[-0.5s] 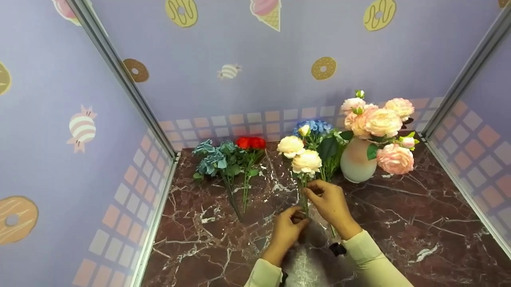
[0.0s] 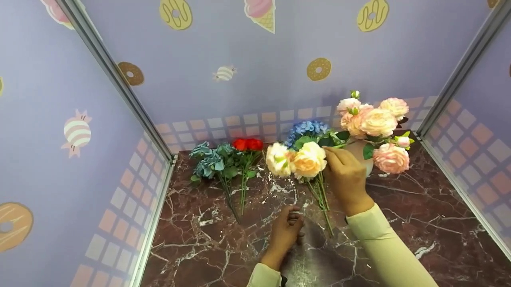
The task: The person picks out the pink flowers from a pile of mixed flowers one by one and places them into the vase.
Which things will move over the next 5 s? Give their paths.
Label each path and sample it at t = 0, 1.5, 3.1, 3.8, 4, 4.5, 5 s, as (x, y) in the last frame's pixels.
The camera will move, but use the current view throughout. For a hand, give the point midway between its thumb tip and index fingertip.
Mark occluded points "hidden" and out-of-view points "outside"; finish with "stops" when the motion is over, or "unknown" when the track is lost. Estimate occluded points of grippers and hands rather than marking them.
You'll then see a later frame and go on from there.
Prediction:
cream-peach rose stem: (299, 161) (334, 103) (365, 109) stops
pale pink rose stem: hidden (303, 175) (299, 177) (289, 173) (293, 172) (302, 151) (302, 149)
left hand: (299, 210) (297, 211) (308, 194) (299, 200) (300, 201) (301, 198) (299, 204)
right hand: (321, 148) (347, 121) (331, 206) (307, 187) (303, 188) (314, 172) (328, 144)

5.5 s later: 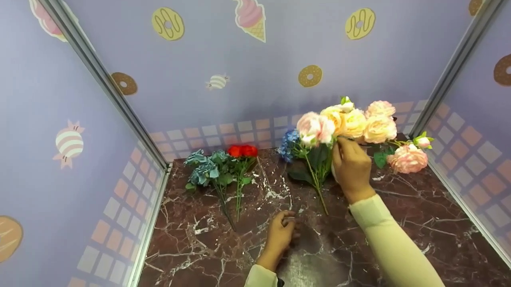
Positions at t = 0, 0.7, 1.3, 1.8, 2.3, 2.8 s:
pale pink rose stem: (315, 131) (319, 119) (317, 117) (321, 117) (325, 116) hidden
right hand: (333, 138) (339, 130) stops

